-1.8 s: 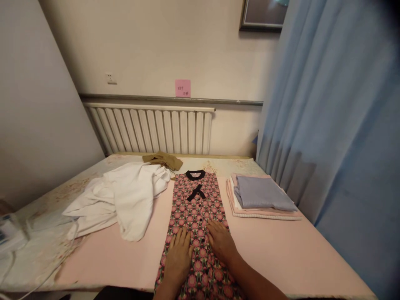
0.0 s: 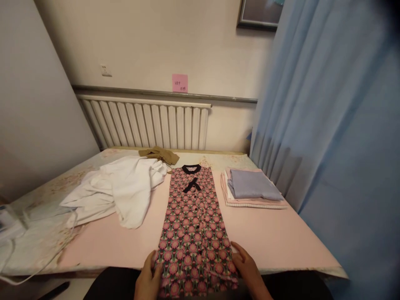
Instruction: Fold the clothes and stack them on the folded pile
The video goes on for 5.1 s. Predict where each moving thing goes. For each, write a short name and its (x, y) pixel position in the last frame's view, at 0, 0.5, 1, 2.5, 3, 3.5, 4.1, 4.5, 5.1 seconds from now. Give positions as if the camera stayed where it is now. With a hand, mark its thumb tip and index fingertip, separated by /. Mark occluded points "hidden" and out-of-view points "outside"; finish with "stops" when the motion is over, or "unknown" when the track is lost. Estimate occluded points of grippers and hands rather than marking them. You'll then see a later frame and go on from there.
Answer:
pink patterned blouse with black collar: (194, 218) (194, 220) (193, 220) (194, 212) (194, 209) (194, 209) (195, 216) stops
left hand: (158, 259)/(157, 250) (159, 273)/(164, 267) (157, 272)/(169, 255) (173, 225)/(178, 224) (174, 203)/(175, 211) (171, 231)/(172, 224) (164, 243)/(168, 231) (177, 231)/(176, 219) (194, 234)/(192, 220)
right hand: (231, 252)/(227, 243) (231, 266)/(225, 262) (232, 266)/(224, 262) (229, 220)/(227, 228) unknown

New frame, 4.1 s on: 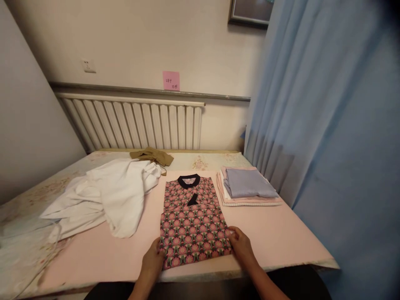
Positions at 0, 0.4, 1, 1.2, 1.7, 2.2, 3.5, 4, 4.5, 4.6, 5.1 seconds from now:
left hand: (160, 250)/(164, 237) (174, 237)/(172, 224) (192, 238)/(189, 224) (192, 237)/(189, 224) (192, 237)/(189, 224) (192, 237)/(189, 224) (193, 237)/(189, 224) (193, 237)/(189, 224) (192, 237)/(189, 224) (192, 237)/(189, 223) (186, 233)/(183, 219)
right hand: (230, 234)/(227, 230) (228, 234)/(227, 230) (229, 233)/(227, 231) (225, 227)/(225, 222) (226, 218)/(223, 215) (221, 213)/(222, 212) (230, 233)/(229, 229) (233, 234)/(230, 227) (210, 231)/(209, 219) (212, 229)/(212, 218) (214, 229)/(213, 217)

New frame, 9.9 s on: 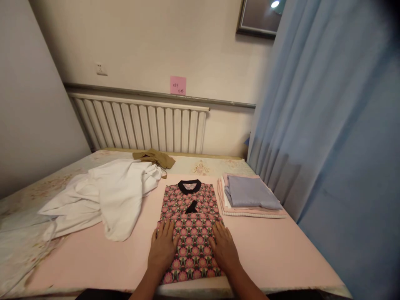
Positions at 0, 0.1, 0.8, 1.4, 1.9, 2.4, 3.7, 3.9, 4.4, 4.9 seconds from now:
left hand: (177, 235)/(174, 222) (177, 235)/(174, 222) (176, 235)/(174, 222) (161, 217)/(160, 210) unknown
right hand: (212, 238)/(212, 226) (212, 238)/(212, 226) (212, 238)/(212, 225) (212, 238)/(211, 226) (213, 239)/(212, 226) (212, 238)/(212, 226) (203, 237)/(202, 225) stops

